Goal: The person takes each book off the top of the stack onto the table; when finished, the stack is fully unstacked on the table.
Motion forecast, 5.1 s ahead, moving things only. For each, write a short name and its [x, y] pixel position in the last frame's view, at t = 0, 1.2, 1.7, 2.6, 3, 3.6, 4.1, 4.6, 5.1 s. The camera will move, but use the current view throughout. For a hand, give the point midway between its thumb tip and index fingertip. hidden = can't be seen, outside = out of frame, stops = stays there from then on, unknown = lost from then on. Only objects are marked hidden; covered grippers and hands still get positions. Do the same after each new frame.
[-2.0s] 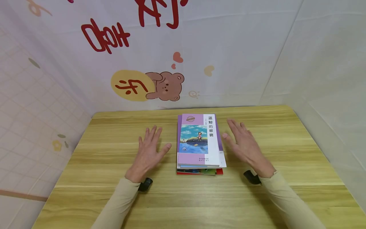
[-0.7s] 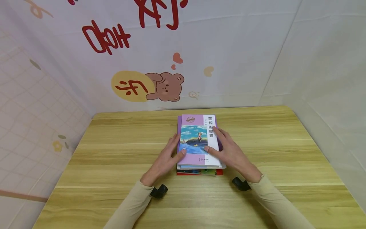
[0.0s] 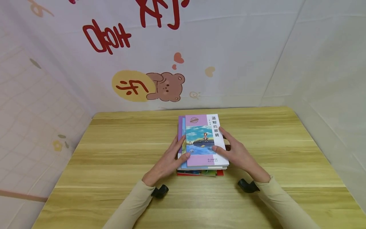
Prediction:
lilac book with whale cover: [205, 140] [226, 138] [246, 134] [283, 125] [288, 125] [286, 126] [282, 130] stops
right hand: [216, 138] [242, 135] [265, 132] [303, 126] [308, 123] [302, 122] [298, 125] [298, 125] [276, 126]

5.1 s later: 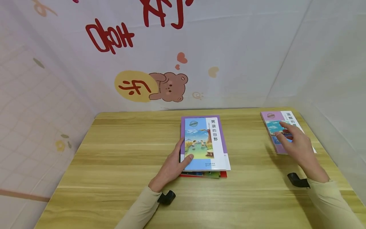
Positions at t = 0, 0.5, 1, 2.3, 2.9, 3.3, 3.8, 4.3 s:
blue book with field cover: [204, 143] [204, 143] [204, 143] [211, 145] [215, 145] [222, 144] [230, 140] [242, 134]
right hand: [281, 129] [255, 133] [237, 137] [222, 140] [226, 142] [234, 138] [244, 134] [257, 129]

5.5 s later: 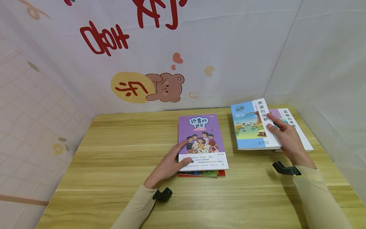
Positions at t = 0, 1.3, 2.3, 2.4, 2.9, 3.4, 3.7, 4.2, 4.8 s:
blue book with field cover: [254, 125] [249, 130] stops
purple book with family cover: [201, 142] [201, 142] [201, 142] [201, 142] [200, 141] [193, 144] [187, 143] [176, 141] [158, 135]
right hand: [269, 119] [262, 125] [250, 126] [246, 128] [230, 136] [221, 141] [214, 144] stops

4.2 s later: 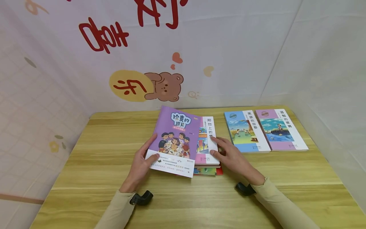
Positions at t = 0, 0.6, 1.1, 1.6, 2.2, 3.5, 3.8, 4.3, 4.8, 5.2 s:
purple book with family cover: [174, 141] [156, 135] [139, 130] [123, 129] [112, 131] [113, 141] stops
left hand: [157, 146] [136, 142] [119, 139] [103, 137] [94, 138] [96, 146] [97, 144] [125, 139] [157, 145] [173, 148]

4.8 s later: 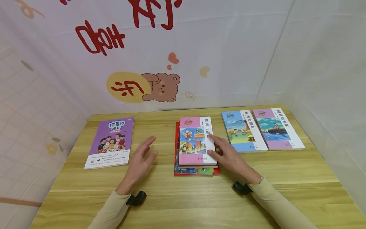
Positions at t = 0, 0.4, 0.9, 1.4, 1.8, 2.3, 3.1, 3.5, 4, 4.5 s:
pink book with balloon city cover: [197, 140] [197, 140] [197, 140] [190, 142] [188, 141] [180, 138] [161, 131] [155, 130] [152, 131] [150, 135]
left hand: [154, 145] [170, 148] [178, 148] [181, 149] [179, 150] [169, 146] [149, 141] [142, 141] [140, 141] [138, 142]

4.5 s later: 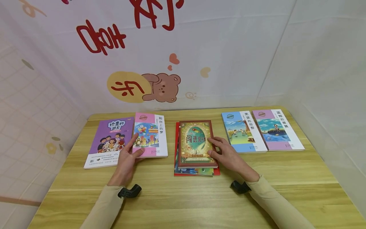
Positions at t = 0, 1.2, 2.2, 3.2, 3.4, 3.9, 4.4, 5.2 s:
ornate green and gold book with brown border: [197, 143] [197, 143] [197, 143] [203, 144] [203, 143] [208, 145] [216, 150] [244, 152]
left hand: [138, 142] [142, 140] [182, 150] [185, 155] [184, 156] unknown
right hand: [208, 146] [208, 146] [209, 138] [211, 137] [213, 137] [219, 135] [231, 140] [262, 143]

